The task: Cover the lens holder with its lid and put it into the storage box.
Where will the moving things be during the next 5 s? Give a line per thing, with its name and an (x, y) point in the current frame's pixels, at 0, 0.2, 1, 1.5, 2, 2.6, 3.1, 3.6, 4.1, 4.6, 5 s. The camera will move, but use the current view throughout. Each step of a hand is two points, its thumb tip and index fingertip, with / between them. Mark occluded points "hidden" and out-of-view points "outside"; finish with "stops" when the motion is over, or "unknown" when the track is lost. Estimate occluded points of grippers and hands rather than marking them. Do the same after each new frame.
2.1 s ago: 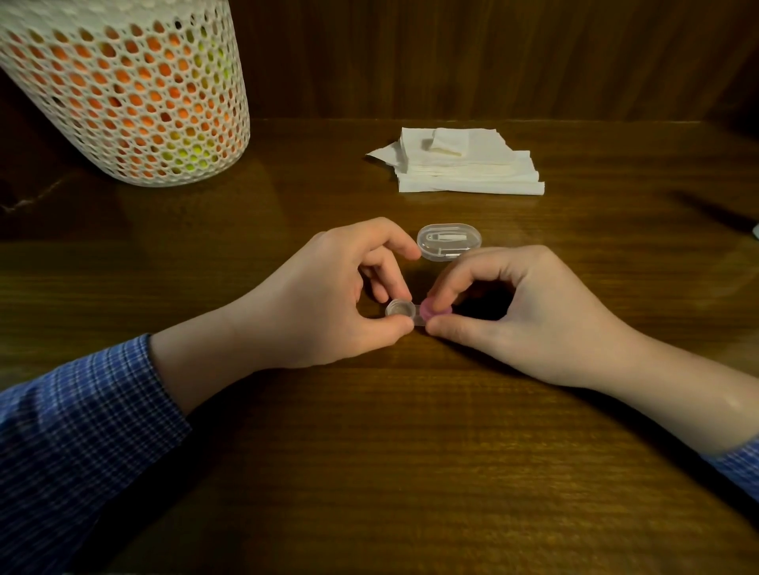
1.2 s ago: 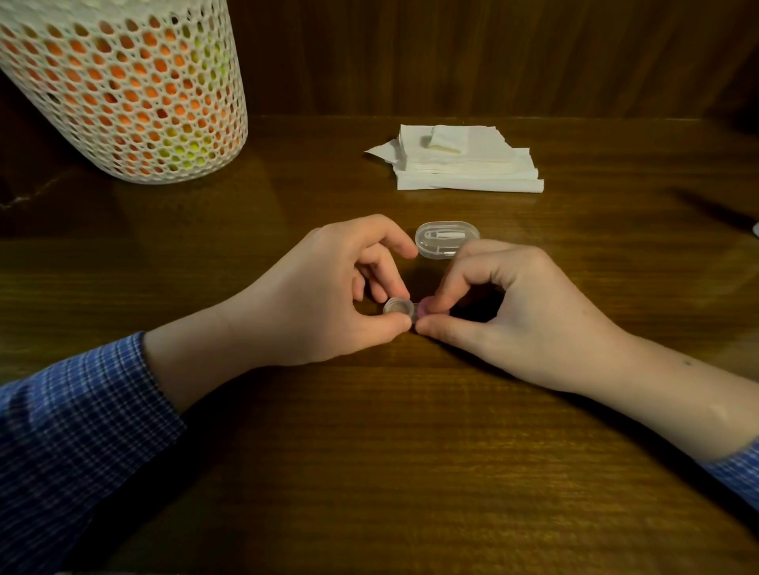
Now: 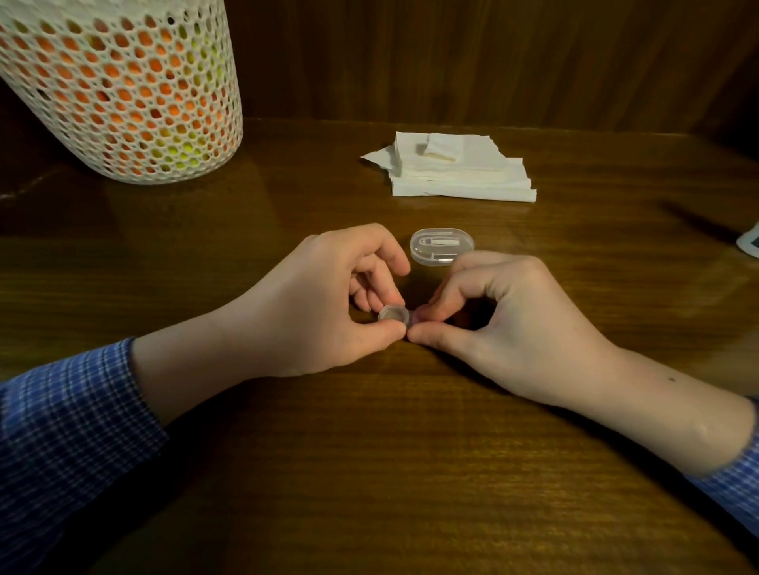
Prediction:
pink round lid: (421, 317) (421, 322) (422, 322) (428, 312) (415, 297) (394, 302) (396, 308) stops
pink round lid: hidden hidden hidden hidden hidden hidden (522, 275) (480, 260) (432, 301) (430, 309) (426, 310)
left hand: (410, 326)/(415, 268) (411, 328)/(417, 268) (408, 329)/(410, 275) (413, 358)/(423, 242) (381, 325)/(403, 217) (406, 318)/(404, 212) (411, 321)/(401, 212) (404, 329)/(415, 286) (402, 323)/(414, 311) stops
right hand: (410, 336)/(419, 332) (420, 340)/(420, 338) (411, 335)/(414, 335) (423, 330)/(422, 320) (438, 320)/(428, 310) (412, 321)/(420, 267) (497, 282)/(500, 247) (472, 271)/(460, 248) (428, 314)/(427, 303) (425, 324)/(419, 312) (419, 321)/(417, 317)

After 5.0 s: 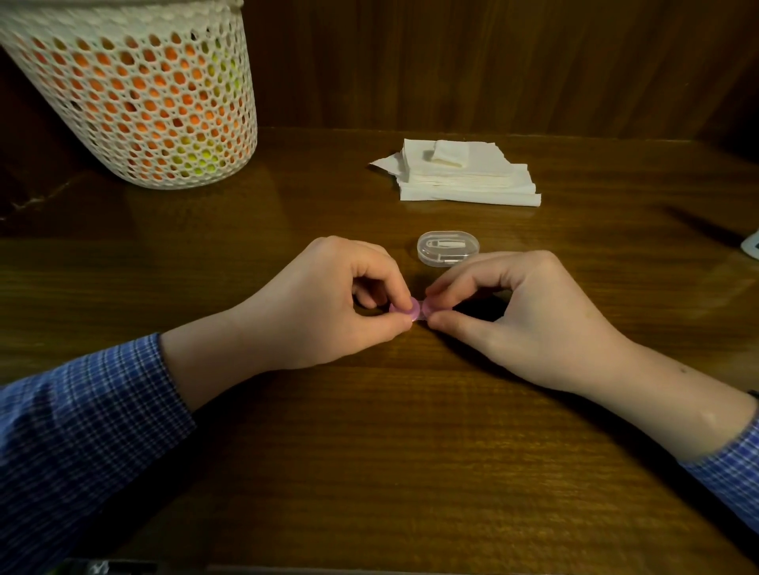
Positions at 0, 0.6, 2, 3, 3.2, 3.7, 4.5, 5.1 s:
clear hinged storage box: (447, 248) (447, 248) (447, 248) (447, 248) (447, 248) (447, 248) (409, 257) (397, 252)
left hand: (409, 320)/(419, 311) (411, 319)/(420, 311) (412, 320)/(422, 309) (413, 319)/(423, 309) (414, 320)/(421, 310) (415, 317)/(427, 308) (405, 279)/(405, 243) (396, 271)/(384, 231)
right hand: (427, 318)/(424, 315) (422, 325)/(432, 325) (425, 327)/(430, 327) (420, 325)/(423, 324) (430, 326)/(428, 324) (426, 319)/(431, 323) (409, 275)/(394, 259) (398, 269)/(388, 259)

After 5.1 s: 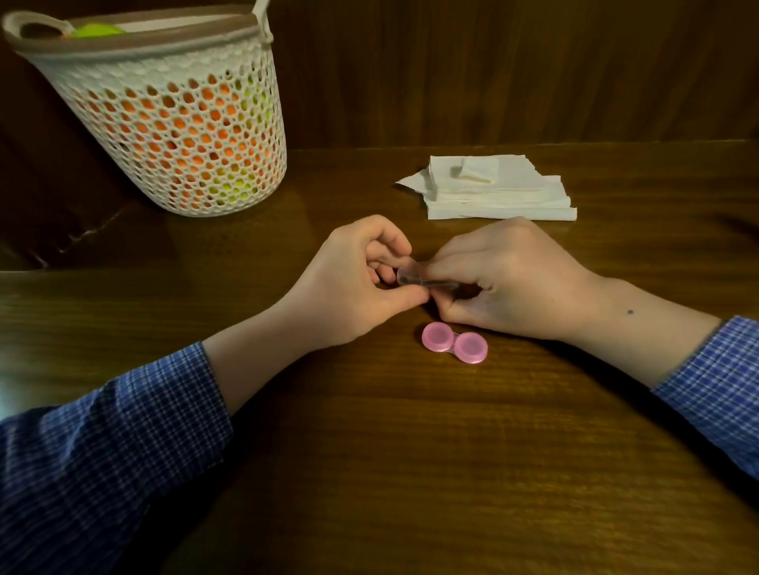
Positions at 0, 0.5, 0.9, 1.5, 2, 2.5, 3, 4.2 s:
clear double-well contact lens holder: (454, 345) (454, 345) (454, 345) (454, 345) (473, 304) (452, 305) (447, 304) (446, 300)
pink round lid: (438, 337) (438, 337) (438, 337) (438, 337) (456, 295) (436, 301) stops
pink round lid: (471, 347) (471, 347) (471, 347) (471, 347) (489, 306) (465, 302) stops
clear hinged storage box: (426, 277) (429, 279) (437, 273) (440, 276) (444, 281) (449, 283) (448, 283) (446, 294)
left hand: (425, 296)/(413, 255) (428, 303)/(406, 238) (429, 302)/(406, 237) (431, 305)/(409, 235) (437, 320)/(417, 239) (442, 320)/(421, 240) (441, 320)/(424, 241) (434, 311)/(442, 264)
right hand: (427, 295)/(417, 283) (432, 286)/(418, 265) (449, 228)/(444, 230) (476, 365)/(482, 330) (491, 318)/(480, 305) (463, 310)/(450, 302) (464, 308)/(450, 302) (477, 283)/(461, 271)

